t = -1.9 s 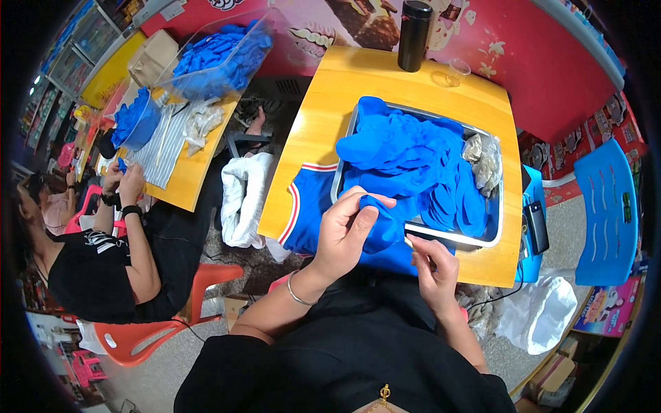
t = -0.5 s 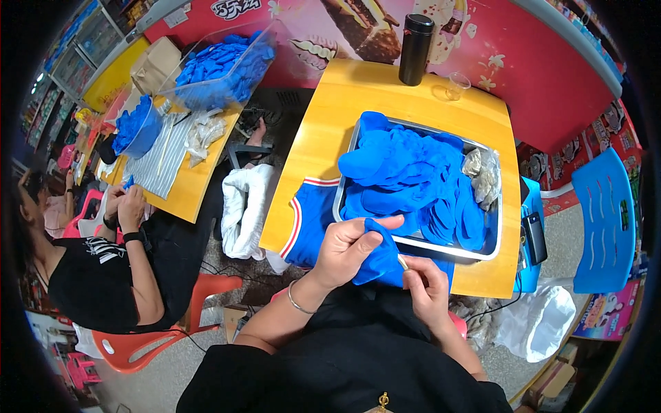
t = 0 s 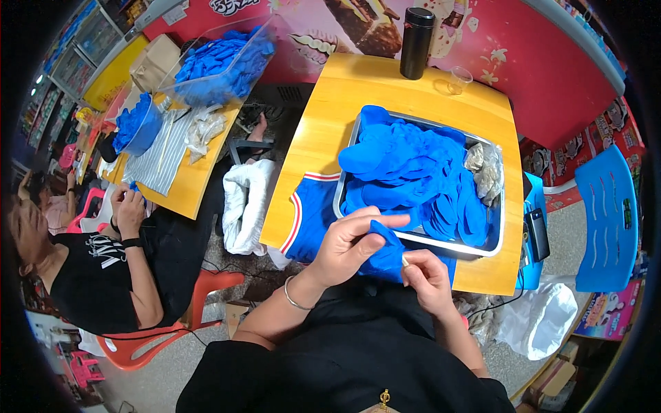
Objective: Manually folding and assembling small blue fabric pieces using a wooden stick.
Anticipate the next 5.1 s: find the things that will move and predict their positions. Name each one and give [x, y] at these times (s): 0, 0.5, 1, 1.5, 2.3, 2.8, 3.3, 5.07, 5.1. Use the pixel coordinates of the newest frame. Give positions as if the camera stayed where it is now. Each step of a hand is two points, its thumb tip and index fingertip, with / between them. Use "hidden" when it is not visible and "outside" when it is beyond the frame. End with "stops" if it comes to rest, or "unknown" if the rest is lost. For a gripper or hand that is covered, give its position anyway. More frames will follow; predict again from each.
blue fabric piece: [386, 251] [391, 236] [384, 250] [380, 247] [368, 252] [366, 266] [365, 266] [372, 249] [371, 249]
thin wooden stick: [405, 263] [412, 253] [420, 253] [414, 251] [393, 263] [390, 274] [391, 264] stops
left hand: [388, 238]/[402, 227] [381, 222]/[395, 207] [379, 221]/[392, 213] [374, 218]/[382, 215] [373, 231]/[378, 212] [373, 250]/[385, 238] [372, 249]/[382, 229] [378, 231]/[392, 223] [371, 227]/[389, 218]
right hand: [409, 267]/[398, 259] [411, 258]/[411, 243] [417, 256]/[417, 245] [415, 255]/[415, 242] [397, 270]/[391, 260] [395, 278]/[383, 274] [392, 269]/[388, 261] [396, 264]/[388, 256] [395, 264]/[387, 254]

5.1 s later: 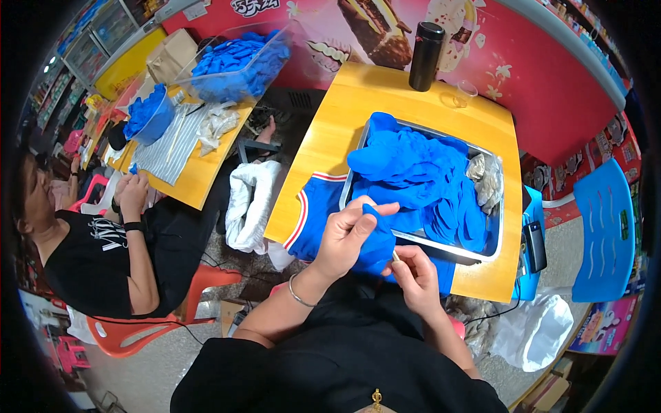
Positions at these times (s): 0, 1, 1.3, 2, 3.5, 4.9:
blue fabric piece: [377, 241] [364, 223] [371, 222] [362, 225] [370, 230] [373, 247]
thin wooden stick: [396, 256] [386, 254] [389, 250] [383, 243] [388, 257] [394, 263]
left hand: [378, 218]/[395, 213] [357, 209]/[379, 203] [357, 211]/[377, 200] [366, 200]/[370, 208] [355, 210]/[388, 212] [355, 228]/[395, 238]
right hand: [398, 261]/[391, 251] [394, 268]/[388, 258] [395, 266]/[390, 256] [400, 260]/[393, 248] [399, 268]/[392, 258] [408, 272]/[399, 265]

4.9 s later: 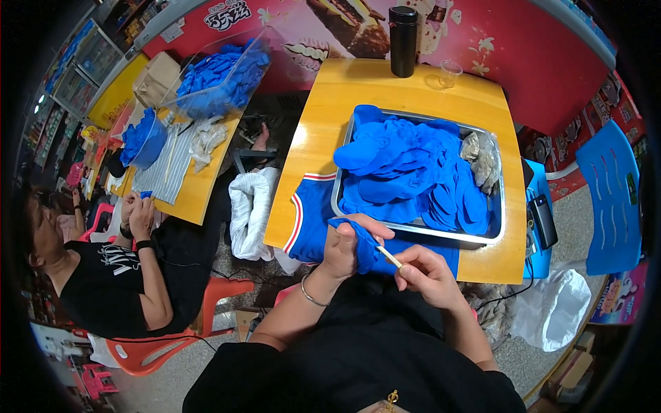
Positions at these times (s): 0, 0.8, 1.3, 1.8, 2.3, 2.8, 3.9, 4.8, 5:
blue fabric piece: [362, 244] [379, 217] [365, 218] [373, 230] [388, 233] [372, 228] [371, 245] [400, 193] [397, 196]
thin wooden stick: [389, 257] [397, 253] [396, 242] [396, 254] [433, 238] [412, 238] [424, 230] [431, 221] [427, 222]
left hand: [340, 227]/[387, 232] [352, 213]/[370, 172] [351, 199]/[369, 206] [352, 213]/[382, 215] [383, 210]/[400, 215] [372, 206]/[388, 206] [370, 220]/[372, 206] [408, 173]/[405, 167] [403, 175]/[400, 168]
right hand: [405, 265]/[396, 259] [408, 259]/[399, 251] [409, 253]/[402, 241] [407, 265]/[397, 257] [430, 245]/[430, 233] [411, 248]/[411, 242] [427, 234]/[422, 224] [430, 226]/[426, 216] [427, 229]/[424, 219]

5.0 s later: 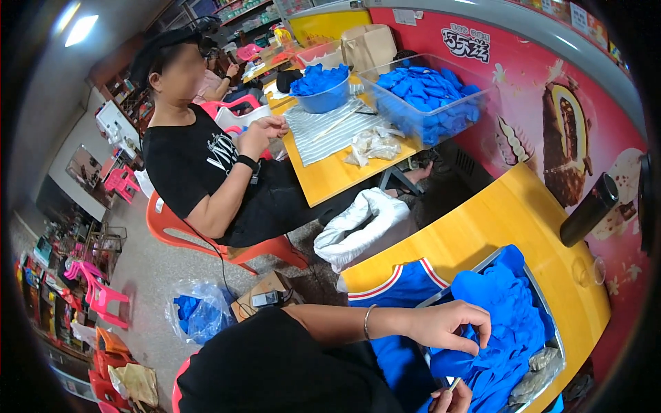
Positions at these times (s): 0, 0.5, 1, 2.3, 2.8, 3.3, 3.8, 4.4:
blue fabric piece: [456, 360] [443, 361] [434, 348] [411, 372] [411, 373] [412, 372] [413, 372] [403, 369]
thin wooden stick: [453, 384] [449, 382] [444, 372] [418, 384] [412, 386] [418, 384] stops
left hand: [478, 352]/[483, 343] [467, 353]/[460, 349] [438, 341]/[449, 337] [405, 372]/[419, 365] [405, 376]/[420, 367] [403, 372]/[417, 364] [404, 374]/[419, 367] [397, 374]/[412, 366]
right hand: [447, 389]/[454, 379] [442, 390]/[454, 382] [444, 385]/[454, 374] [415, 393]/[424, 382] [411, 396]/[417, 384] [415, 396]/[424, 387] [417, 397]/[427, 387] [427, 404]/[433, 391]

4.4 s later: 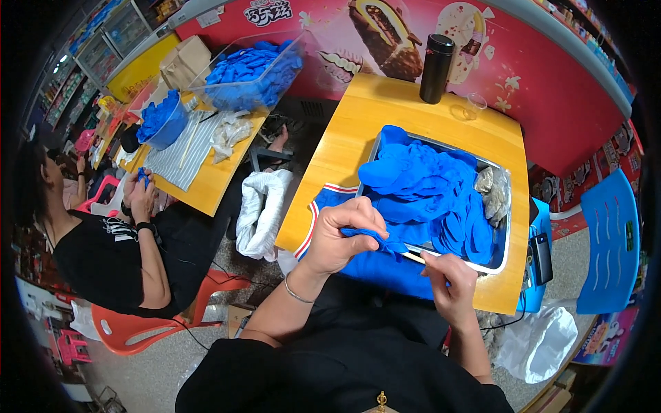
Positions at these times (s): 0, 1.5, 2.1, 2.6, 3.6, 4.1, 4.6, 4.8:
blue fabric piece: [380, 242] [381, 237] [390, 247] [391, 235] [393, 242] [396, 249] stops
thin wooden stick: [413, 257] [404, 261] [402, 263] [406, 257] [401, 267] [405, 268] [410, 259] [410, 258]
left hand: [380, 249]/[384, 234] [373, 232]/[382, 224] [378, 240]/[386, 237] [386, 230]/[395, 220] [382, 228]/[382, 229] [387, 239]/[387, 237] [383, 248]/[390, 237] [384, 248]/[393, 237]
right hand: [434, 267]/[425, 251] [410, 270]/[405, 257] [407, 269]/[403, 256] [409, 263]/[404, 252] [406, 273]/[396, 264] [410, 271]/[401, 261] [413, 264]/[411, 251] [415, 260]/[415, 249]

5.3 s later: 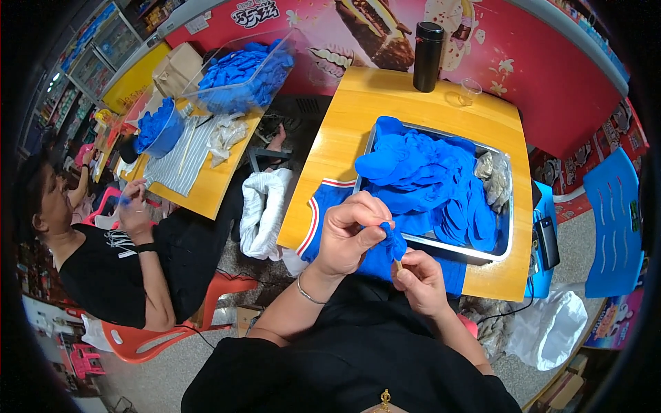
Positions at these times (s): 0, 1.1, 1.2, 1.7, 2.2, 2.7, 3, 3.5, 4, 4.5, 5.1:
blue fabric piece: [393, 243] [405, 236] [405, 236] [387, 231] [388, 241] [391, 240] [392, 239] [409, 252] [399, 210] [398, 201] hidden
thin wooden stick: [399, 265] [415, 256] [415, 256] [452, 239] [428, 226] [426, 233] [421, 239] [431, 236] [480, 198] stops
left hand: [388, 235]/[387, 231] [405, 233]/[404, 218] [405, 232]/[404, 219] [377, 191]/[375, 195] [383, 199]/[384, 201] [381, 204]/[380, 207] [380, 206]/[379, 208] [408, 260]/[414, 235] [396, 188]/[411, 186] [393, 181]/[405, 175] [297, 215]/[301, 259]
right hand: [402, 273]/[398, 259] [414, 262]/[413, 248] [414, 262]/[413, 248] [433, 246]/[432, 232] [407, 232]/[413, 237] [409, 228]/[413, 238] [411, 226]/[414, 236] [421, 229]/[419, 232] [479, 220]/[488, 200] [473, 205]/[476, 190] [465, 218]/[467, 204]

